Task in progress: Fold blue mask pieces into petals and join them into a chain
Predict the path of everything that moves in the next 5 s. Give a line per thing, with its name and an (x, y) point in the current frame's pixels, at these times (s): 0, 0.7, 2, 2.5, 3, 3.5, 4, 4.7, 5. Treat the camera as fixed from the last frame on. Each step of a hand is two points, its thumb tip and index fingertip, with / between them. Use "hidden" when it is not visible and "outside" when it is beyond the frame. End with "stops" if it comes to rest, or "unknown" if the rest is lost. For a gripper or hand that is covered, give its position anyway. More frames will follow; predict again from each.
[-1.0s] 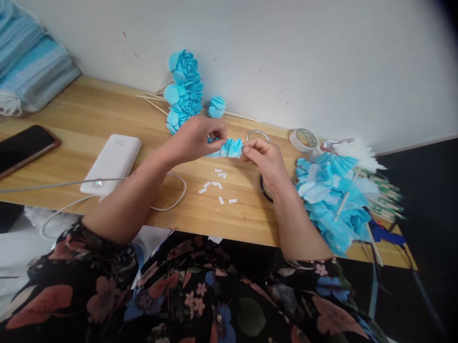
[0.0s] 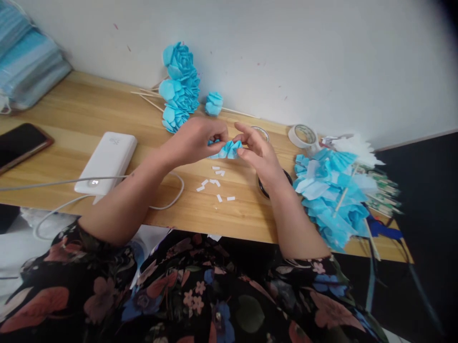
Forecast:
short blue petal chain: (228, 150) (246, 138) (239, 132) (238, 133) (249, 135) (210, 126) (219, 125) (216, 129) (216, 129)
left hand: (221, 144)/(220, 146) (235, 129)/(229, 141) (234, 145)/(228, 147) (235, 146)/(228, 149) (237, 215)/(225, 210) (181, 284)/(194, 278) (172, 267)/(187, 260) (172, 254)/(187, 250) (172, 254)/(187, 250)
right hand: (234, 148)/(232, 127) (251, 136)/(246, 123) (249, 140)/(244, 121) (243, 142)/(241, 123) (253, 134)/(253, 119) (221, 131)/(214, 122) (228, 130)/(221, 123) (235, 125)/(232, 123) (235, 121)/(227, 120)

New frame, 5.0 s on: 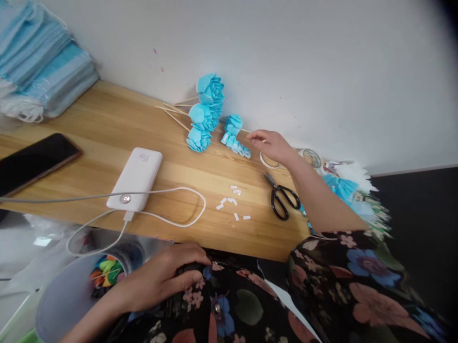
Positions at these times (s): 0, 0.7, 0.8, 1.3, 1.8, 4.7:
white paper scraps: (233, 201) (233, 201) (233, 201) (229, 202) (229, 226) hidden
left hand: (202, 275)/(212, 270) (200, 262)/(207, 269) (203, 252)/(208, 263) (212, 243)/(221, 252) (213, 243)/(224, 249) (231, 233)/(221, 239)
right hand: (253, 143)/(244, 141) (272, 176)/(262, 171) (277, 200)/(267, 193) (238, 178)/(226, 178) (251, 204)/(234, 212) unknown

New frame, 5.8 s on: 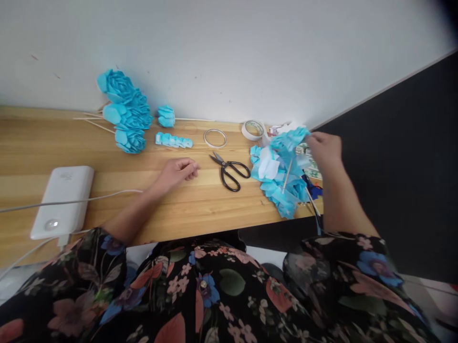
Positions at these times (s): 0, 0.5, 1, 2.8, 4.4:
long blue petal chain: (290, 141) (290, 141) (289, 140) (347, 82) (178, 168)
left hand: (199, 166)/(195, 173) (205, 169)/(203, 176) (263, 142)/(261, 142) (237, 157)/(247, 152) (156, 149)/(161, 153)

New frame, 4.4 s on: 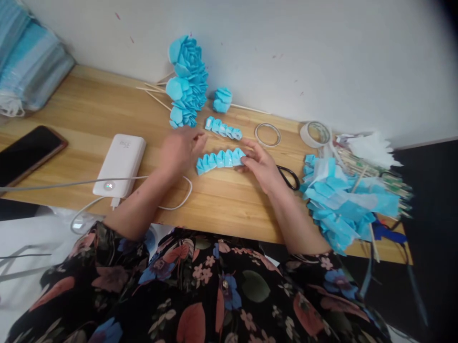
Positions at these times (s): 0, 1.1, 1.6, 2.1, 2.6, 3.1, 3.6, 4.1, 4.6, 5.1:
long blue petal chain: (220, 160) (231, 162) (220, 162) (220, 162) (228, 164) (232, 165) (233, 167) (232, 169) (234, 169) (229, 164)
left hand: (207, 136)/(208, 140) (232, 167)/(226, 175) unknown
right hand: (240, 157)/(239, 141) (257, 148)/(252, 139) (248, 153)/(245, 145) (237, 147)/(231, 143) (223, 156)/(217, 153) (229, 152)/(227, 155) (229, 153)/(228, 158) (231, 150)/(224, 152) (231, 149)/(228, 151) (236, 145)/(231, 152)

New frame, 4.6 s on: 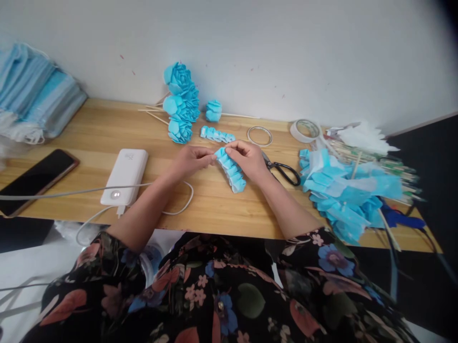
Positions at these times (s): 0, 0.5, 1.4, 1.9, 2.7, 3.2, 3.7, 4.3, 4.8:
long blue petal chain: (230, 169) (225, 164) (228, 168) (229, 167) (222, 159) (223, 157) (218, 151) (217, 151) (214, 144)
left hand: (218, 157)/(214, 164) (214, 150)/(209, 159) (216, 157)/(212, 163) (220, 158)/(213, 166) (211, 150)/(206, 157) (217, 149)/(211, 161) (212, 148)/(205, 157) (217, 154)/(207, 161) (218, 147)/(209, 161)

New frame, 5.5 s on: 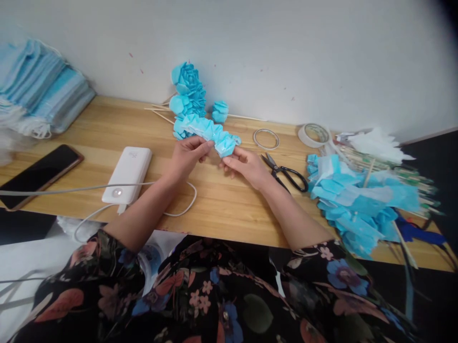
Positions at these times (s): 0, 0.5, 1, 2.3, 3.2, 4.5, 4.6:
long blue petal chain: (208, 131) (212, 133) (229, 170) (232, 158) (229, 161) (221, 188) (221, 188)
thin tape roll: (266, 139) (266, 139) (264, 140) (265, 138) (253, 152) (230, 143) (231, 144)
left hand: (215, 142)/(207, 154) (218, 145)/(209, 156) (228, 176)/(216, 183) (230, 168)/(225, 172) (227, 150)/(224, 153) (218, 148)/(219, 146) (219, 150)/(219, 148)
right hand: (221, 159)/(221, 159) (221, 162)/(223, 161) (272, 139)/(266, 134) (258, 134)/(249, 135) (240, 150)/(238, 156) (233, 153)/(225, 140) (231, 155)/(222, 143)

